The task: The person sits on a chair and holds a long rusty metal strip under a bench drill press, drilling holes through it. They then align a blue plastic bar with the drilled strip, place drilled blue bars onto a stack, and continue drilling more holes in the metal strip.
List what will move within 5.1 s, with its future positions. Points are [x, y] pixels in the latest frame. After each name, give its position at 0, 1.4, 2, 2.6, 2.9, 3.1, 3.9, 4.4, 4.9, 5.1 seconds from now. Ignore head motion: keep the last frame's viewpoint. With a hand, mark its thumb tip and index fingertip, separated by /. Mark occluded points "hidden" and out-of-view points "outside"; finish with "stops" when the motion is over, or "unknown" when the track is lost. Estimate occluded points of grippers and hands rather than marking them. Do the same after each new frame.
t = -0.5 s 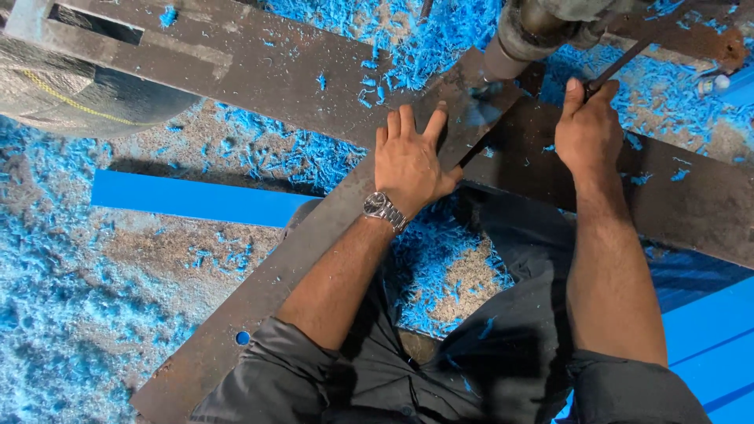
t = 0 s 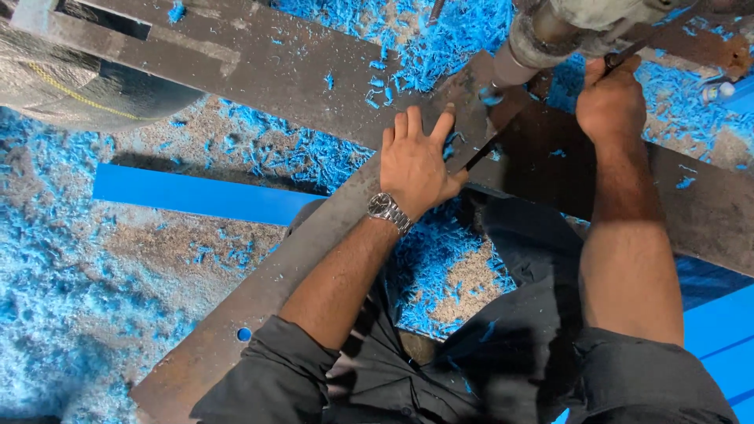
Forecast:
drill press feed handle: [627, 54] [734, 103] [747, 26] [732, 56] [726, 35] [716, 48] [716, 43] [716, 38] [719, 45] [709, 51]
right hand: [594, 60]/[641, 56] [733, 23]/[708, 37] [716, 34]/[708, 53] [699, 36]/[692, 41] [701, 42]/[695, 36] [699, 37]/[708, 21] [692, 50]/[697, 31] [693, 42]/[686, 35] [704, 33]/[680, 66] [697, 44]/[679, 57]

